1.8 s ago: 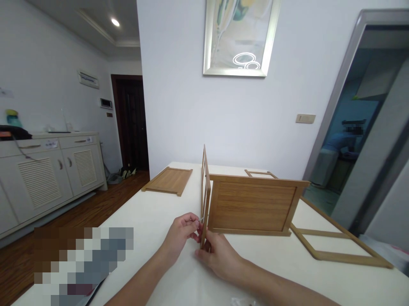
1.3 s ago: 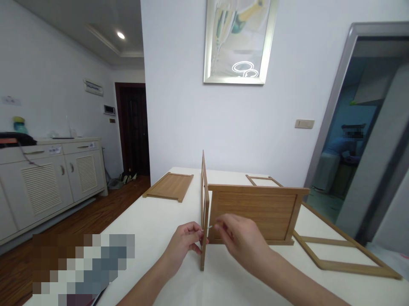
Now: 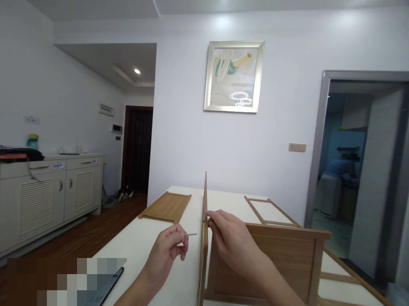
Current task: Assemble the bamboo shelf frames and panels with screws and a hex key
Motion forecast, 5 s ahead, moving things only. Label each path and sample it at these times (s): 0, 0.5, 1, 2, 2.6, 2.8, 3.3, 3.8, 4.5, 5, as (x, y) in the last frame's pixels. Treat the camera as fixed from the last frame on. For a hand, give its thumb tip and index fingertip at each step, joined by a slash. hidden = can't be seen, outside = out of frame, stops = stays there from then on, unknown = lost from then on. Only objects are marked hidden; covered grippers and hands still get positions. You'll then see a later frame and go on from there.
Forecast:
silver hex key: (190, 235) (192, 215) (194, 221) stops
left hand: (186, 234)/(182, 242) (187, 214)/(185, 218) (187, 221)/(186, 224) (190, 221)/(187, 224) (192, 218)/(187, 224) (193, 218)/(187, 225) (191, 220)/(191, 225) (192, 217)/(191, 223) (193, 219)/(193, 220) (193, 214)/(192, 220)

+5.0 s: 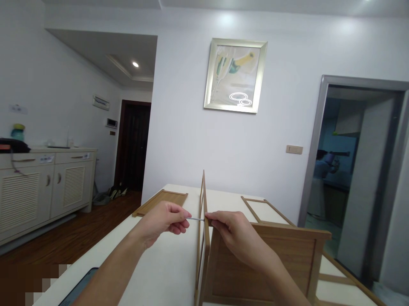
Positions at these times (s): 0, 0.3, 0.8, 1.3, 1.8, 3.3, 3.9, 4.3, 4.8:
left hand: (193, 213)/(191, 219) (191, 212)/(184, 225) (192, 214)/(188, 224) (192, 216)/(191, 222) (190, 215)/(189, 221) (188, 206)/(187, 226) (190, 218)/(189, 228) stops

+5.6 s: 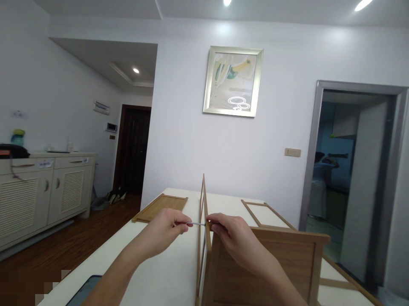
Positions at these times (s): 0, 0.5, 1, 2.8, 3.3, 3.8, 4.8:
silver hex key: (197, 224) (186, 219) outside outside outside stops
bamboo ladder-shaped side frame: (203, 239) (205, 242) (219, 229) (196, 223) (196, 224) (197, 226) (192, 224)
solid bamboo shelf panel: (263, 270) (265, 273) (277, 268) (235, 252) (230, 252) (235, 257) (236, 259)
left hand: (189, 225)/(192, 232) (181, 218)/(183, 223) outside (189, 258)/(176, 288) (185, 264)/(171, 288) (187, 261)/(175, 286) (191, 269)/(179, 291)
right hand: (215, 223)/(204, 221) (217, 223)/(206, 219) outside outside (282, 294)/(276, 276) (287, 295)/(287, 296) (306, 284)/(296, 272)

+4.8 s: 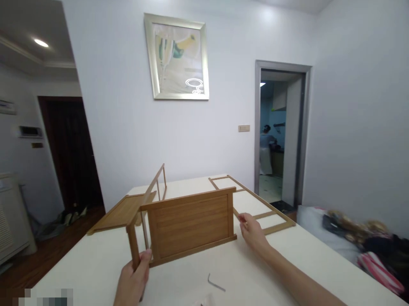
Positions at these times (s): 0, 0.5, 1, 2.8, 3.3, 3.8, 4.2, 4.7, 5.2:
solid bamboo shelf panel: (192, 225) (192, 226) (192, 226) hidden hidden (195, 224) (190, 230) (187, 230) (185, 230)
bamboo ladder-shaped side frame: (246, 201) (243, 203) (245, 206) (240, 198) (239, 200) (231, 198) (230, 198) (226, 199) (225, 200)
right hand: (245, 222)/(240, 217) (292, 219)/(296, 226) (294, 222)/(296, 224) (264, 196)/(265, 192) (261, 240)/(258, 239) (253, 241)/(252, 244) (252, 243)/(249, 244) (248, 249)/(246, 250) (249, 254)/(246, 254)

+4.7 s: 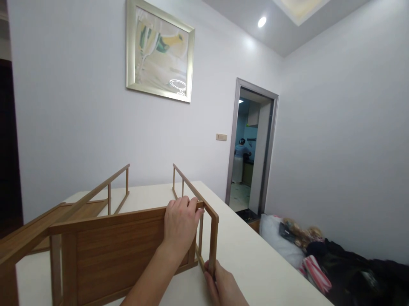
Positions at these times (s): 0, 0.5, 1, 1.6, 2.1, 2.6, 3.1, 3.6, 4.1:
small brass screw: hidden hidden hidden hidden hidden hidden hidden (211, 241) (207, 188)
left hand: (199, 207)/(197, 204) (198, 207)/(200, 197) (193, 209)/(208, 203) (188, 210)/(207, 202) (195, 209)/(205, 202) (197, 211)/(206, 201) (197, 211)/(206, 201) (197, 213)/(208, 201) (198, 213)/(202, 193)
right hand: (207, 272)/(205, 273) (208, 278)/(204, 278) (206, 283)/(203, 280) (202, 285)/(201, 278) (216, 273)/(216, 266) outside outside (213, 241)/(211, 242) (210, 190)/(209, 191)

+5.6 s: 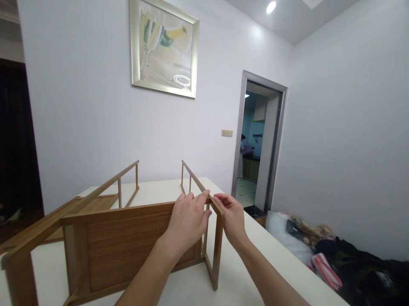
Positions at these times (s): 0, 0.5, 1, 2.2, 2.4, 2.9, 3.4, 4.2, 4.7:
solid bamboo shelf panel: (137, 250) (137, 250) (137, 251) (148, 242) stops
bamboo ladder-shaped side frame: (198, 207) (198, 208) (199, 208) (210, 210) stops

